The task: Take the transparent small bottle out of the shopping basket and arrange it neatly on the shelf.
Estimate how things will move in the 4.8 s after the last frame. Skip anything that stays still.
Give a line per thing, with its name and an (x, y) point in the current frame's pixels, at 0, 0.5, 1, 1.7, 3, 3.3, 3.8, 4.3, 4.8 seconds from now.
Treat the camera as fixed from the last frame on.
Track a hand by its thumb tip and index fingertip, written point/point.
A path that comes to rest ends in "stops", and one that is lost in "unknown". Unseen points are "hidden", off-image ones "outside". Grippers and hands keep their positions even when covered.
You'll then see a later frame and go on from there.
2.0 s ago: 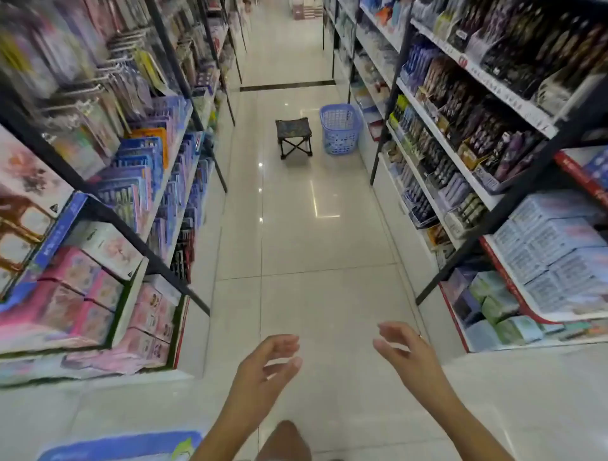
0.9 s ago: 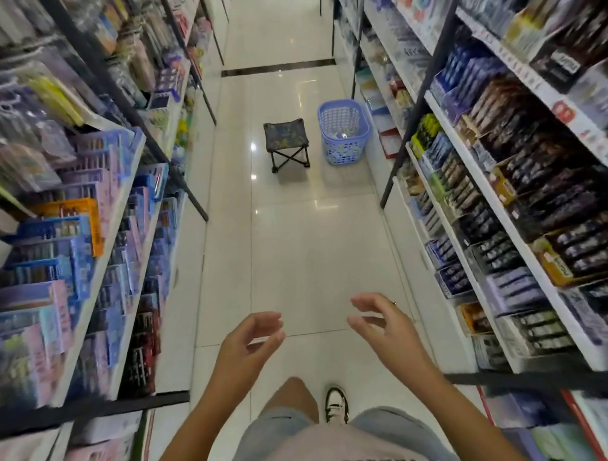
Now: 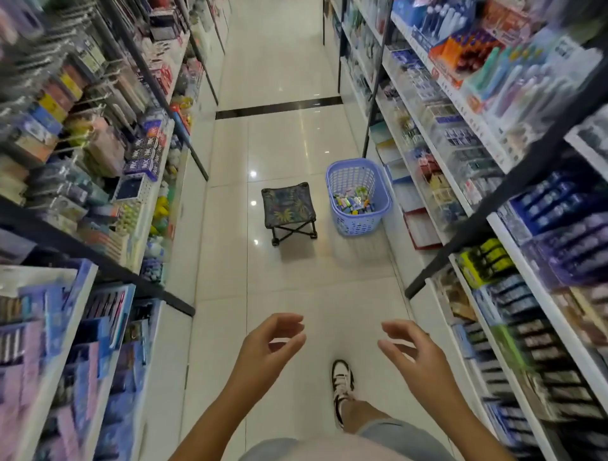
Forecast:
left hand: (302, 336)/(302, 320) (284, 195)/(284, 186) (290, 120)/(292, 114) (360, 75)/(360, 82) (353, 195)/(351, 196) (363, 186)/(364, 187) (370, 190)/(370, 190) (362, 194)/(367, 194) (365, 198)/(368, 196)
right hand: (379, 341)/(380, 328) (333, 191)/(333, 182) (330, 135)/(332, 128) (379, 112)/(382, 114) (359, 200)/(364, 191) (360, 197)/(366, 194) (367, 198)/(368, 201) (368, 203)/(369, 204) (367, 198)/(375, 203)

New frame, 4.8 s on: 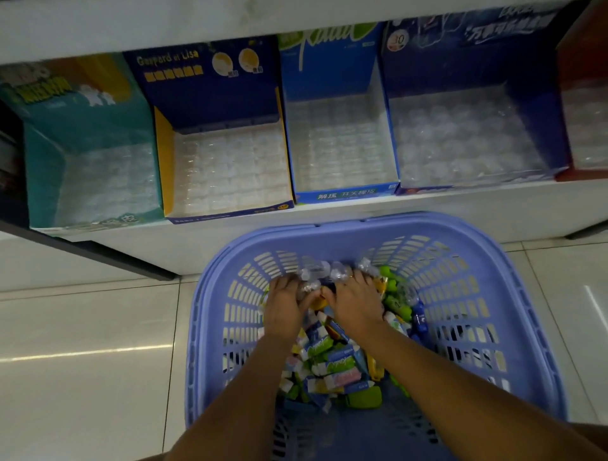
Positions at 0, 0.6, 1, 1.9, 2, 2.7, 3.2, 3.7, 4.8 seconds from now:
left hand: (314, 288)/(300, 277) (331, 283)/(319, 285) (329, 283)/(317, 274) (349, 303)/(335, 304) (336, 305)/(329, 297) (338, 289)/(328, 312) (354, 308)/(345, 306) (371, 312)/(363, 326) (297, 299)/(282, 301)
right hand: (324, 283)/(334, 262) (332, 282)/(334, 278) (331, 281)/(334, 284) (408, 308)/(402, 278) (410, 307)/(402, 279) (368, 285)/(366, 267) (360, 281)/(369, 272) (358, 294)/(360, 307) (306, 316)/(304, 304)

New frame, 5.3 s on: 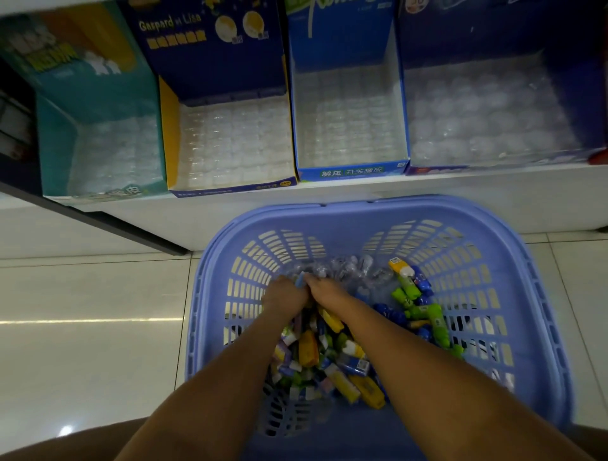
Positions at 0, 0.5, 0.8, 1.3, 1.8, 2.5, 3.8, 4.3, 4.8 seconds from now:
transparent small bottle: hidden hidden hidden (336, 271) (573, 134) outside hidden outside outside
transparent small bottle: hidden hidden hidden (370, 276) outside outside outside outside outside
left hand: (301, 284)/(288, 288) (347, 373)/(328, 324) (333, 271)/(324, 260) (336, 271)/(332, 275) outside outside outside (325, 276)/(319, 279) (314, 274)/(312, 259)
right hand: (304, 272)/(308, 285) (351, 348)/(364, 357) (346, 276)/(352, 261) (364, 274)/(361, 271) outside outside outside (378, 283)/(381, 279) (382, 280)/(377, 272)

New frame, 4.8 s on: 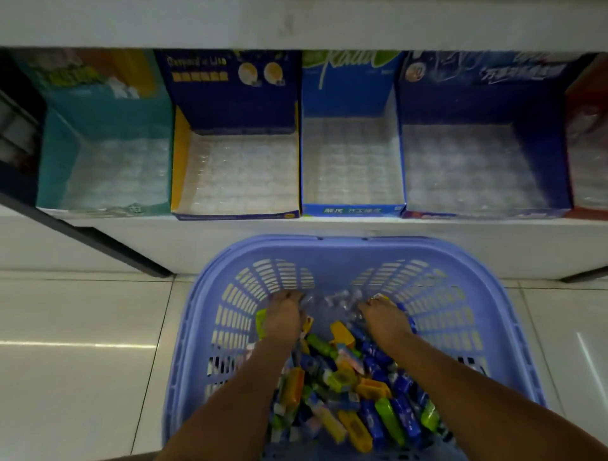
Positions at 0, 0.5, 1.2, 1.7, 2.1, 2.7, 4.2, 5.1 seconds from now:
transparent small bottle: (359, 306) (441, 274) outside outside stops
transparent small bottle: (304, 302) (388, 279) outside (590, 168) outside outside outside outside
left hand: (301, 305)/(300, 290) (386, 286)/(386, 282) outside (595, 171)/(575, 151) outside outside (326, 302)/(329, 289) (351, 302)/(358, 317)
right hand: (368, 315)/(363, 307) (446, 273)/(425, 262) outside outside outside outside (364, 321)/(355, 297) (386, 300)/(385, 290)

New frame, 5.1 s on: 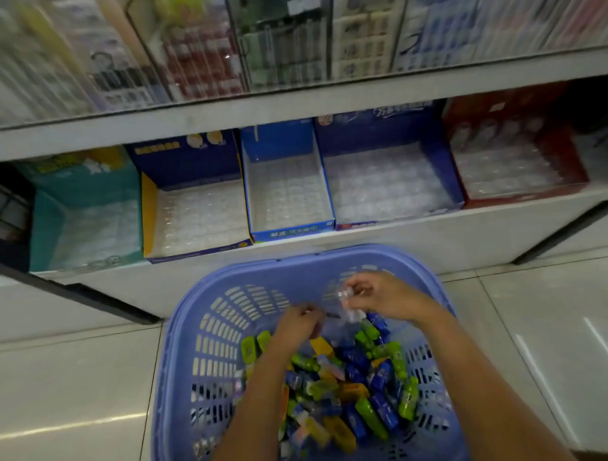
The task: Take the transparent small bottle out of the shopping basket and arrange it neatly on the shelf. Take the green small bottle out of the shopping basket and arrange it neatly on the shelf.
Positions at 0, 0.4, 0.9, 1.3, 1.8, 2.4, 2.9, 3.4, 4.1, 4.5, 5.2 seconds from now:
transparent small bottle: (350, 304) (525, 163) (523, 136) (511, 136) (500, 135) (508, 139) (517, 143) stops
transparent small bottle: (323, 313) (452, 192) (476, 137) (478, 140) (476, 147) (474, 157) (493, 148) stops
green small bottle: hidden hidden hidden hidden hidden hidden hidden (373, 347) (410, 243) (444, 143) (335, 148)
green small bottle: hidden hidden hidden hidden hidden hidden hidden hidden (364, 323) (424, 229) (361, 196)
left hand: (320, 313)/(325, 325) (483, 189)/(471, 183) (505, 135)/(492, 124) (502, 140)/(497, 129) (495, 139)/(489, 127) (476, 168)/(485, 151) (354, 345)/(364, 334) (356, 327)/(372, 317) (357, 329)/(354, 323) (429, 235)/(426, 220) (365, 195)/(358, 188)
right hand: (341, 302)/(339, 295) (515, 167)/(540, 149) (514, 141)/(533, 129) (506, 134)/(530, 122) (512, 138)/(515, 130) (485, 164)/(494, 170) (404, 349)/(404, 352) (415, 366)/(416, 359) (407, 256)/(397, 235) (444, 140)/(450, 130) (327, 146)/(336, 138)

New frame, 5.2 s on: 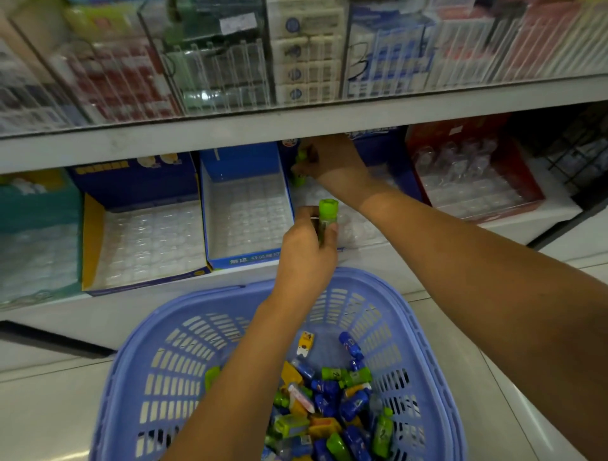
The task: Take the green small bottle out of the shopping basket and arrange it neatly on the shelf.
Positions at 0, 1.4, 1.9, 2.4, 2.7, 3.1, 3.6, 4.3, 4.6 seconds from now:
green small bottle: (327, 219) (342, 199) (320, 163) (316, 170) stops
green small bottle: (357, 377) (357, 377) (357, 377) (357, 377) (357, 377) hidden hidden (342, 348) (350, 325)
green small bottle: (333, 374) (333, 374) (333, 374) (333, 374) (333, 374) (333, 374) (333, 374) (340, 371) (335, 348)
left hand: (331, 219)/(324, 211) (341, 198)/(338, 179) (361, 258)/(344, 214) (361, 266)/(342, 217) (326, 289)/(327, 276) (264, 403)/(267, 393) (280, 365)/(282, 371) (326, 373)/(318, 373) (331, 353)/(326, 367)
right hand: (293, 166)/(303, 158) (336, 198)/(337, 178) (317, 154)/(323, 160) (311, 165)/(322, 162) (315, 202)/(329, 203) (339, 375)/(339, 382) (342, 380)/(340, 371) (333, 358)/(340, 355) (349, 301)/(344, 297)

